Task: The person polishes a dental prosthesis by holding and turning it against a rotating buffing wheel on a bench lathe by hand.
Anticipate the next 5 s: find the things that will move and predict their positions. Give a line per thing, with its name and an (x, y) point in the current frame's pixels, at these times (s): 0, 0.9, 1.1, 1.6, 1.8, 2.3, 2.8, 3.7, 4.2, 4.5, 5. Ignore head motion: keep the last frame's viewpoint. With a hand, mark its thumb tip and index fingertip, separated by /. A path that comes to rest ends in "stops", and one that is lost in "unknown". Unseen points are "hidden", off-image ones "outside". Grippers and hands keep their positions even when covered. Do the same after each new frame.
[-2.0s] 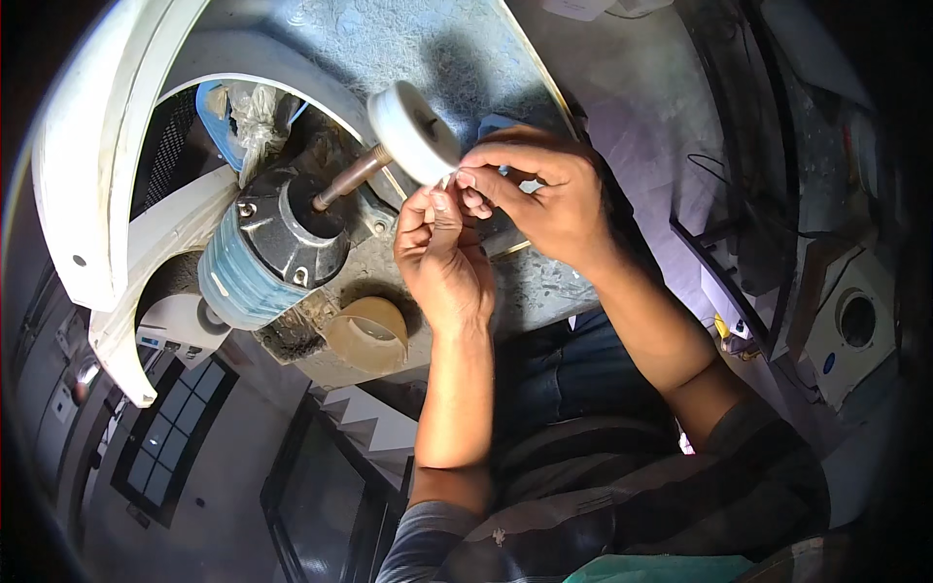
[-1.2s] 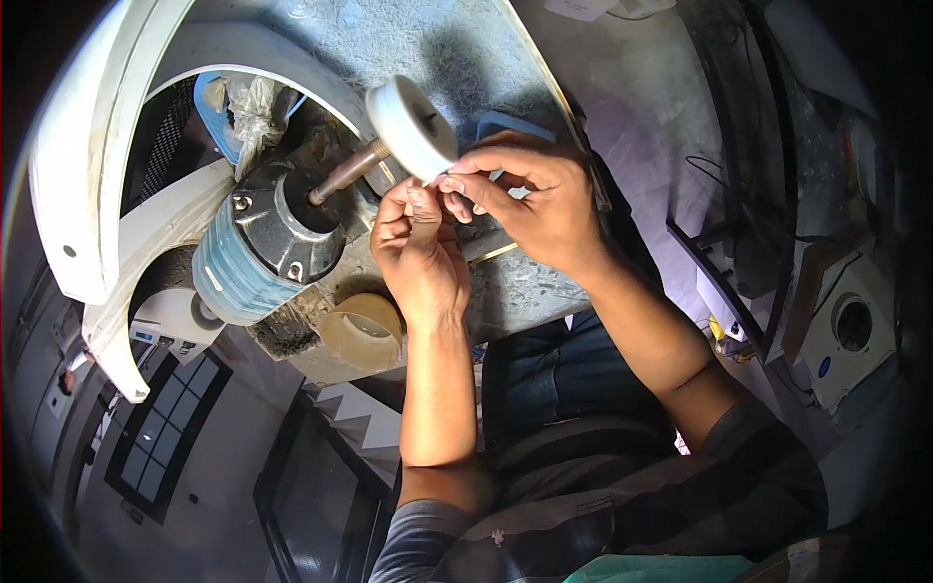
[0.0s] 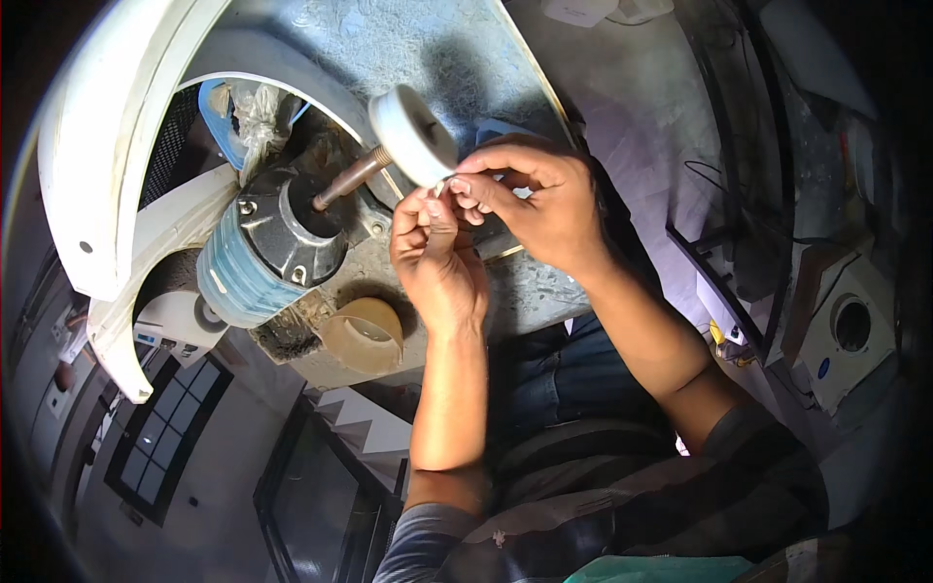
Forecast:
small pink dental prosthesis: (443, 184) (447, 180) (447, 180) (438, 186) (436, 184) (416, 305) (386, 327) (442, 222) (453, 187) (454, 187) (466, 201)
left hand: (438, 198)/(440, 186) (438, 193)/(439, 183) (434, 192)/(443, 182) (422, 191)/(427, 177) (421, 189)/(428, 174) (411, 337)/(382, 300) (386, 360)/(351, 320) (437, 238)/(427, 218) (451, 204)/(451, 186) (450, 204)/(454, 184) (464, 214)/(460, 198)
right hand: (470, 176)/(467, 164) (472, 175)/(469, 162) (468, 175)/(466, 162) (467, 182)/(463, 170) (465, 185)/(462, 170) (457, 293)/(451, 267) (434, 324)/(419, 291) (473, 206)/(467, 196) (480, 172)/(475, 159) (485, 167)/(477, 158) (493, 190)/(487, 173)

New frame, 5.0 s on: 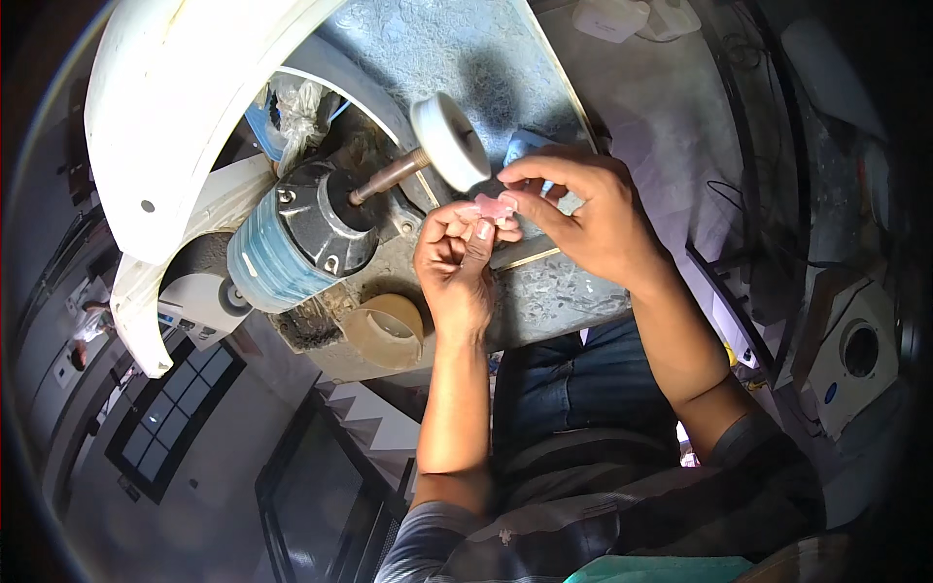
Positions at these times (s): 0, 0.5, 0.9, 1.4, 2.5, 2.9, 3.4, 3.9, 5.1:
small pink dental prosthesis: (494, 207) (490, 181) (481, 185) (492, 206) (491, 191) (495, 178) (495, 182) (490, 196) (485, 194)
left hand: (491, 219)/(488, 204) (476, 194)/(475, 191) (469, 191)/(471, 190) (478, 199)/(483, 188) (472, 185)/(474, 175) (472, 160)/(472, 155) (470, 163)/(471, 160) (475, 189)/(473, 185) (462, 195)/(479, 186)
right hand: (520, 197)/(515, 181) (506, 171)/(499, 164) (499, 175)/(493, 168) (504, 195)/(498, 185) (507, 177)/(504, 164) (507, 153)/(499, 141) (507, 158)/(497, 144) (512, 182)/(517, 149) (506, 175)/(511, 146)

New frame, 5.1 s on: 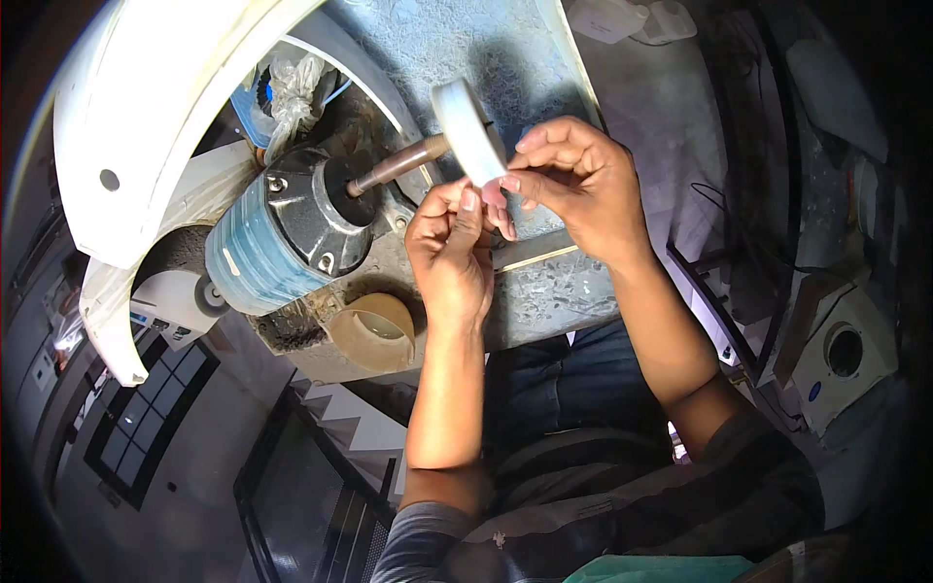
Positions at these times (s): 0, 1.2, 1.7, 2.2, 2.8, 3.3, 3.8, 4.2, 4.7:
small pink dental prosthesis: (493, 191) (490, 189) (483, 200) (490, 189) (501, 177) (502, 175) (487, 189) (510, 222) (499, 180)
left hand: (468, 191)/(485, 182) (481, 195)/(479, 185) (471, 202)/(467, 183) (475, 187)/(480, 183) (477, 171)/(490, 164) (480, 162)/(490, 159) (470, 194)/(483, 181) (493, 230)/(489, 213) (480, 191)/(474, 184)
right hand: (516, 172)/(523, 142) (511, 167)/(521, 151) (505, 175)/(517, 161) (510, 165)/(523, 150) (514, 152)/(522, 131) (515, 146)/(517, 121) (511, 171)/(514, 145) (528, 201)/(527, 180) (517, 177)/(509, 167)

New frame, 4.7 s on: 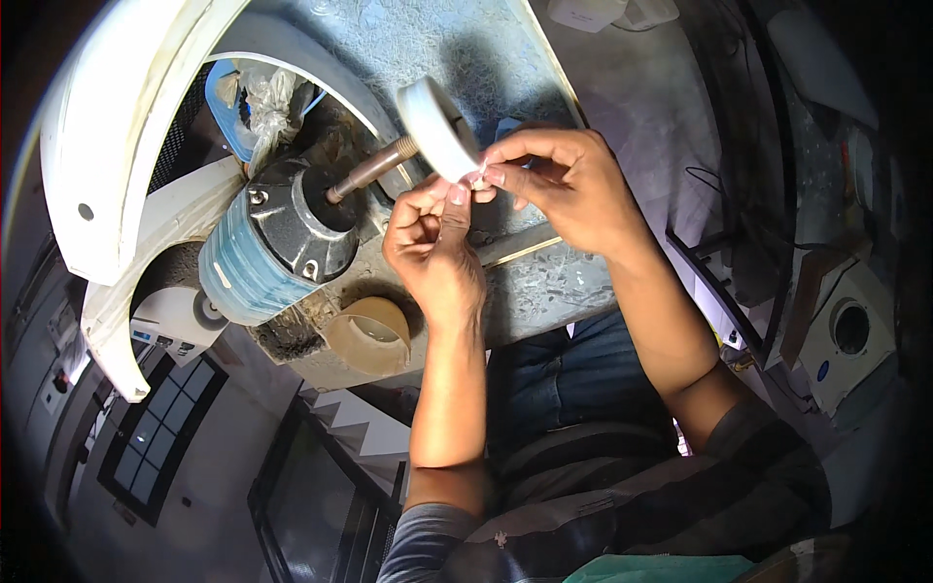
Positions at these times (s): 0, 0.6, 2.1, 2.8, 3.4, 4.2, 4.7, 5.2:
small pink dental prosthesis: (477, 175) (466, 180) (468, 183) (466, 190) (469, 212) (470, 202) (486, 151) (482, 149)
left hand: (459, 188)/(452, 181) (434, 169)/(445, 162) (443, 181)/(445, 174) (448, 201)/(440, 199) (461, 221)/(452, 221) (463, 212)/(459, 208) (483, 176)/(487, 168) (474, 172)/(475, 163)
right hand: (493, 171)/(486, 161) (487, 171)/(482, 166) (489, 178)/(482, 167) (488, 195)/(480, 179) (488, 204)/(481, 203) (492, 202)/(485, 198) (497, 139)/(489, 135) (489, 140)/(484, 135)

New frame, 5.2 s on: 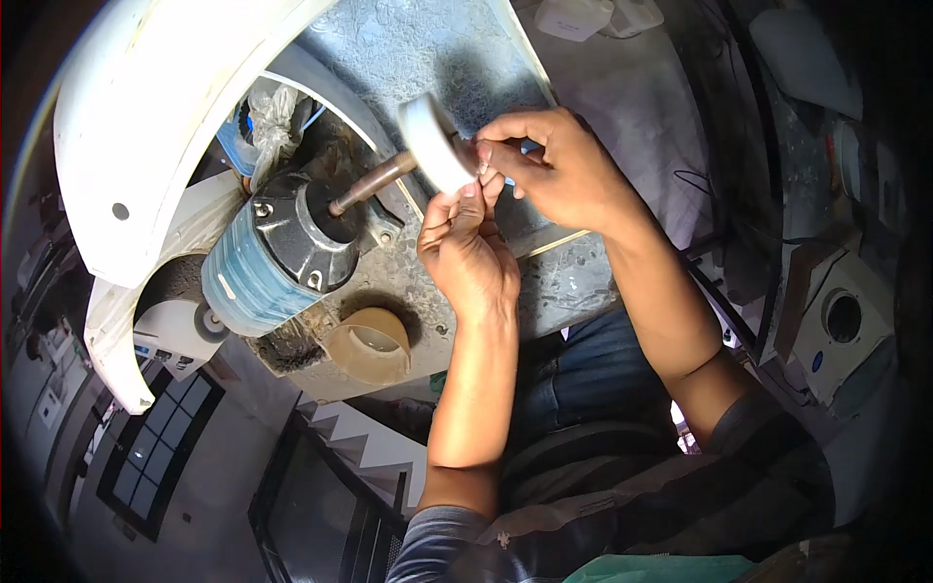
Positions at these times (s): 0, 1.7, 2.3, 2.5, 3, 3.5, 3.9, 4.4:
small pink dental prosthesis: (478, 160) (498, 164) (475, 175) (486, 170) (487, 179) (488, 170) (484, 165) (481, 159)
left hand: (471, 183)/(472, 174) (481, 183)/(485, 174) (465, 188)/(464, 181) (472, 191)/(472, 184) (479, 201)/(477, 187) (480, 192)/(481, 182) (470, 187)/(472, 182) (465, 179)/(467, 167)
right hand: (486, 151)/(480, 147) (499, 149)/(495, 149) (486, 153)/(482, 152) (498, 156)/(494, 155) (507, 171)/(497, 163) (508, 163)/(499, 158) (497, 153)/(490, 151) (487, 142)/(481, 148)

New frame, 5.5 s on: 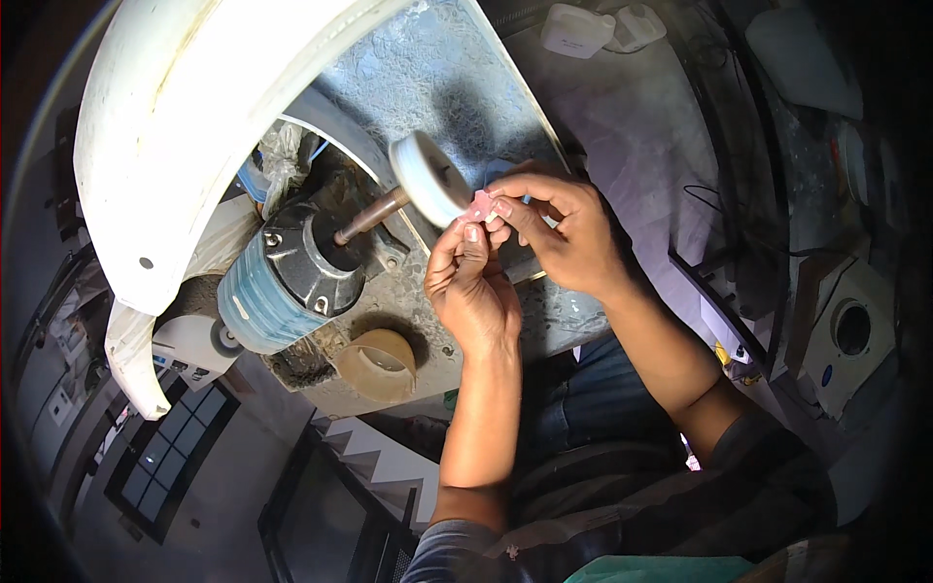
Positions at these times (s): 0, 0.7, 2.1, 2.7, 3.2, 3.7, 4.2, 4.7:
small pink dental prosthesis: (481, 208) (484, 193) (492, 226) (495, 234) (491, 233) (487, 231) (485, 234) (467, 235)
left hand: (471, 226)/(471, 211) (466, 214)/(473, 209) (471, 237)/(482, 230) (475, 241)/(486, 232) (469, 238)/(482, 232) (469, 235)/(478, 230) (459, 237)/(475, 227) (455, 241)/(456, 233)
right hand: (503, 203)/(492, 194) (498, 184)/(492, 187) (510, 233)/(501, 218) (512, 229)/(507, 221) (508, 227)/(501, 222) (511, 226)/(499, 221) (507, 229)/(495, 223) (483, 231)/(472, 223)

